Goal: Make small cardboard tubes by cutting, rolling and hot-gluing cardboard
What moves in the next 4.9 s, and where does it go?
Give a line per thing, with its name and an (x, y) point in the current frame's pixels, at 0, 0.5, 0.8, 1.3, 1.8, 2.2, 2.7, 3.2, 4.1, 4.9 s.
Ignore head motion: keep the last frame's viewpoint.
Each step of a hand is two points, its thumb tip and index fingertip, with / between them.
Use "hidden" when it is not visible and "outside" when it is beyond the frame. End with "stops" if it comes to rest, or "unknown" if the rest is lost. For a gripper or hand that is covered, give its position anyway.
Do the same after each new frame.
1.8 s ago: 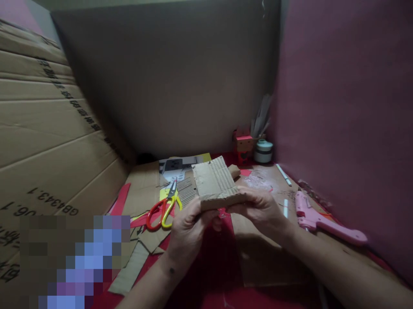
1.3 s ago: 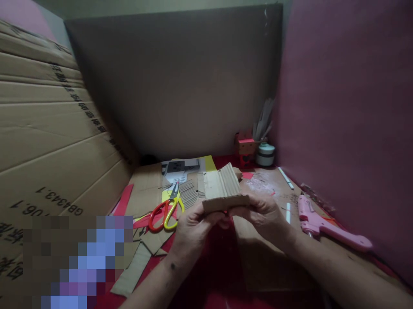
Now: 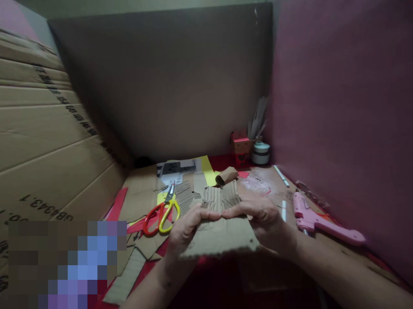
corrugated cardboard strip: (221, 225) (224, 204) (220, 207) (219, 200) (217, 202) (233, 235) (231, 252) (233, 259) (237, 259) (219, 220)
left hand: (217, 227)/(219, 218) (218, 223)/(224, 213) (215, 221)/(220, 212) (212, 220)/(216, 215) (209, 219)/(215, 225) (204, 210)/(209, 197) (213, 211)/(215, 207) (218, 213)/(223, 208) (226, 216)/(229, 212) (203, 198)/(207, 189)
right hand: (231, 221)/(223, 219) (228, 222)/(220, 213) (230, 219)/(223, 215) (227, 218)/(226, 221) (235, 210)/(224, 202) (231, 202)/(229, 199) (222, 212)/(220, 208) (222, 218)/(212, 212) (225, 215)/(225, 213) (241, 202)/(228, 189)

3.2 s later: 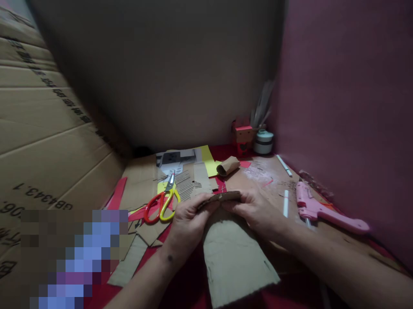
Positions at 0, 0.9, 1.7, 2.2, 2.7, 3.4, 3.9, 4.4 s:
corrugated cardboard strip: (234, 247) (238, 246) (219, 209) (211, 196) (225, 209) (223, 206) (223, 191) (218, 187)
left hand: (219, 202)/(224, 197) (227, 205)/(230, 201) (203, 186)/(207, 178) (208, 194)/(212, 182) (220, 210)/(230, 198) (212, 210)/(225, 194) (219, 200)/(220, 194) (213, 194)/(217, 190)
right hand: (222, 206)/(213, 201) (225, 204)/(226, 201) (243, 191)/(229, 177) (226, 207)/(223, 205) (232, 209)/(223, 204) (230, 196)/(223, 198) (230, 190)/(223, 188) (230, 192)/(227, 184)

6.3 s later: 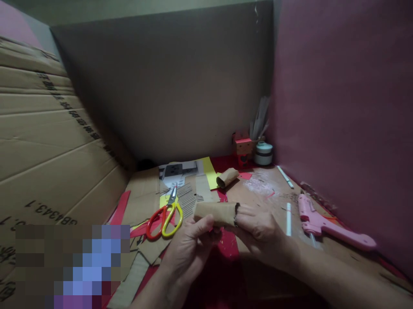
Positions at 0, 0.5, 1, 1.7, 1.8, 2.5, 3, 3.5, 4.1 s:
corrugated cardboard strip: (216, 214) (216, 213) (219, 224) (222, 212) (222, 211) (222, 217) (226, 208) (221, 213) (220, 200)
left hand: (215, 217)/(212, 212) (214, 214)/(208, 200) (225, 232)/(228, 223) (215, 218)/(219, 211) (215, 215)/(220, 210) (218, 211)/(223, 211) (205, 214)/(215, 198) (208, 204)/(212, 198) (219, 214)/(222, 213)
right hand: (231, 227)/(223, 236) (232, 225)/(232, 236) (230, 237)/(241, 252) (231, 216)/(235, 230) (231, 215)/(234, 229) (229, 221)/(230, 231) (235, 205)/(232, 208) (233, 214)/(228, 214) (244, 211)/(234, 193)

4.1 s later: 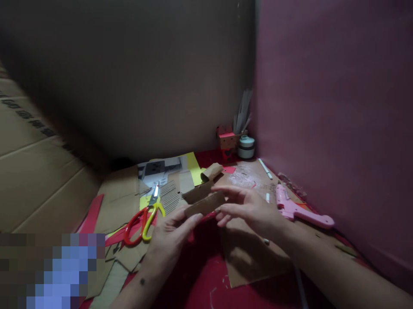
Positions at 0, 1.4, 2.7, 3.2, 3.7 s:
corrugated cardboard strip: (203, 199) (200, 211) stops
pink hot glue gun: (296, 210) hidden hidden (240, 244) (242, 245)

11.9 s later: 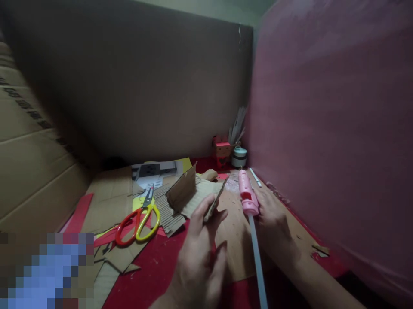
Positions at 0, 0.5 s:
corrugated cardboard strip: (196, 196) (209, 208)
left hand: (225, 239)/(227, 206) (229, 241)/(215, 208)
right hand: (247, 205)/(246, 189) (237, 208)/(233, 203)

